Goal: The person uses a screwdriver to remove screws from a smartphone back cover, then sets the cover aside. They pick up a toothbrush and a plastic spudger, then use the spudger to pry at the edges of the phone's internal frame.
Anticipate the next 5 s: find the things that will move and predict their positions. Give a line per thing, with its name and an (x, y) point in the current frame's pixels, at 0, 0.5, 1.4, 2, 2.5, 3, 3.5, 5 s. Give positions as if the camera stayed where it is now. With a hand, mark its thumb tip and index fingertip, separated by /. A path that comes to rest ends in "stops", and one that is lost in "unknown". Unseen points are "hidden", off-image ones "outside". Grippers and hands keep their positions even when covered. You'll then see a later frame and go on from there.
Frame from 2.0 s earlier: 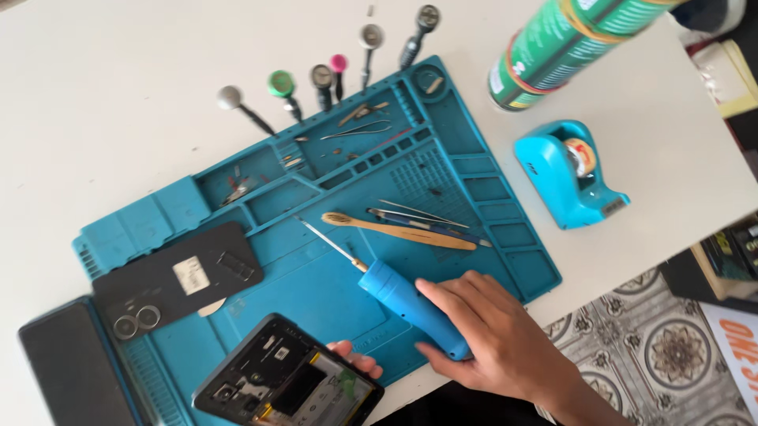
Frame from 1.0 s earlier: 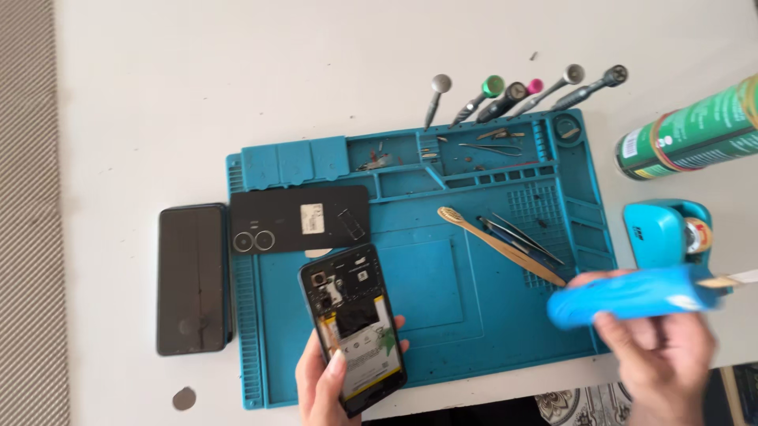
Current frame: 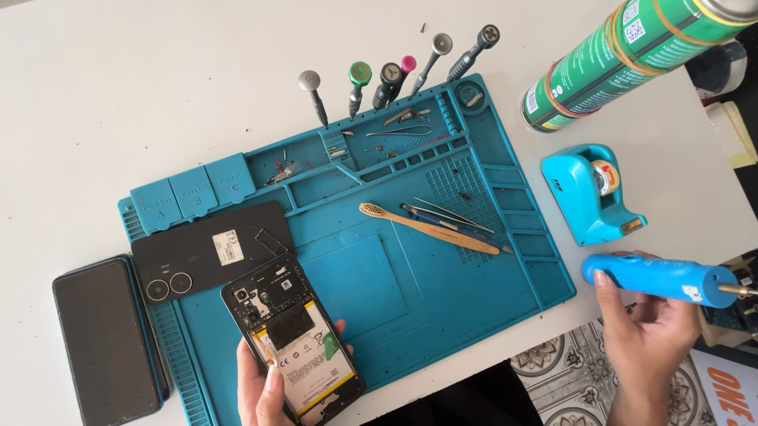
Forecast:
opened smartphone with exposed battery: (293, 338) (293, 340) (281, 353) (264, 359) (270, 357) (269, 357) (269, 360) (257, 357)
blue rotary tool with metal tip: (659, 279) (611, 281) stops
bamboo toothbrush: (429, 230) (429, 230) (387, 269) (307, 278) stops
thin blue spudger: (454, 227) (454, 227) (394, 257) (329, 287) stops
curved metal tweezers: (454, 215) (454, 215) (454, 215) (430, 200) (400, 283) (388, 290) stops
left hand: (276, 358)/(270, 312) (273, 358)/(269, 311) (258, 373)/(265, 322) (248, 378)/(237, 333) (256, 375)/(246, 333) (249, 381)/(250, 331) (255, 377)/(248, 330) (248, 383)/(235, 332)
right hand: (605, 274)/(637, 267) (626, 320)/(707, 317) (420, 293)/(419, 275) (429, 232)/(435, 203) (404, 262)/(405, 241) (400, 190)/(402, 181) (444, 165)/(448, 163) (463, 188)/(471, 183)

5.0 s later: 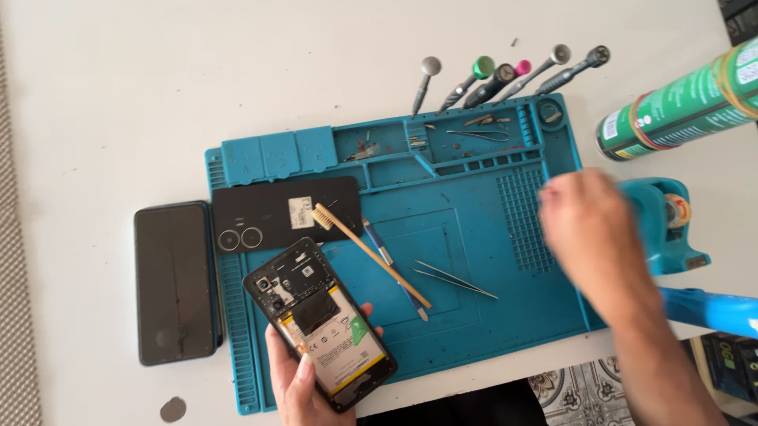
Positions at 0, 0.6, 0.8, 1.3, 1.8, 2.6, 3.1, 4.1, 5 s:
opened smartphone with exposed battery: (320, 323) (325, 324) (343, 335) (348, 320) (362, 311) (389, 296) (383, 298) (415, 339) (433, 349)
bamboo toothbrush: (372, 254) (367, 246) (401, 234) (483, 215) (481, 206) (496, 204) stops
thin blue spudger: (393, 267) (386, 247) (416, 234) (489, 236) (511, 247) (491, 341) (491, 341) (521, 230) (529, 239)
curved metal tweezers: (457, 280) (483, 273) (492, 270) (510, 265) (545, 259) (623, 245) (628, 266) (570, 230) (487, 317)
left hand: (316, 345)/(296, 296) (305, 347)/(311, 298) (305, 341)/(340, 295) (388, 355)/(345, 276) (405, 340)/(339, 264) (424, 330)/(379, 265) (417, 328)/(374, 266) (415, 385)/(427, 314) (463, 353)/(434, 295)
right hand: (544, 195)/(555, 191) (397, 281)/(408, 272) (431, 264)/(441, 253) (498, 271)/(524, 247) (533, 281)/(530, 248) (607, 256)/(592, 244) (621, 274)/(586, 241) (554, 244)/(563, 237) (493, 331)/(476, 281)

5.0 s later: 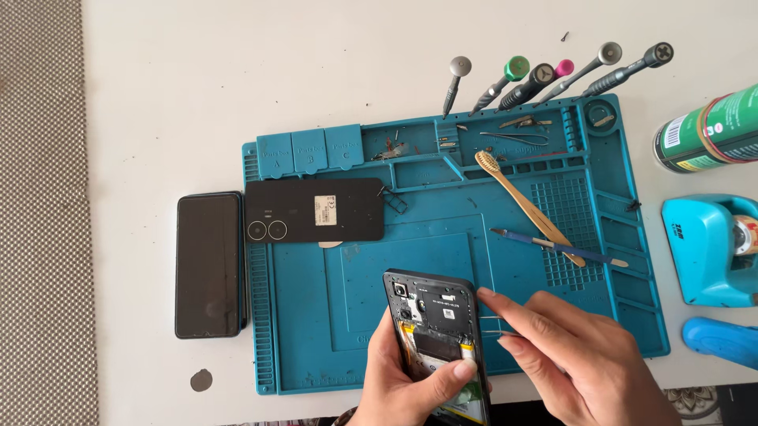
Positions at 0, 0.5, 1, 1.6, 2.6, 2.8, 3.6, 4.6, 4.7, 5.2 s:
opened smartphone with exposed battery: (439, 353) (442, 351) (445, 353) (444, 353) (441, 355) (428, 346) (410, 357) (398, 355) (406, 347) (415, 308)
curved metal tweezers: (500, 327) (501, 326) (500, 326) (495, 320) (489, 321) (489, 319) (491, 312) (471, 295) (469, 266) (514, 255)
left hand: (468, 361)/(447, 298) (472, 359)/(450, 298) (477, 361)/(454, 299) (478, 360)/(453, 293) (476, 361)/(446, 297) (453, 348)/(420, 298) (426, 367)/(418, 316) (397, 353)/(414, 330) (401, 337)/(396, 297) (410, 341)/(397, 280)
right hand: (506, 342)/(491, 288) (506, 344)/(490, 287) (514, 347)/(497, 295) (502, 347)/(492, 284) (504, 342)/(487, 287) (537, 325)/(528, 295) (498, 332)/(486, 303) (474, 307)/(461, 275) (484, 277)/(475, 255) (474, 323)/(463, 288)

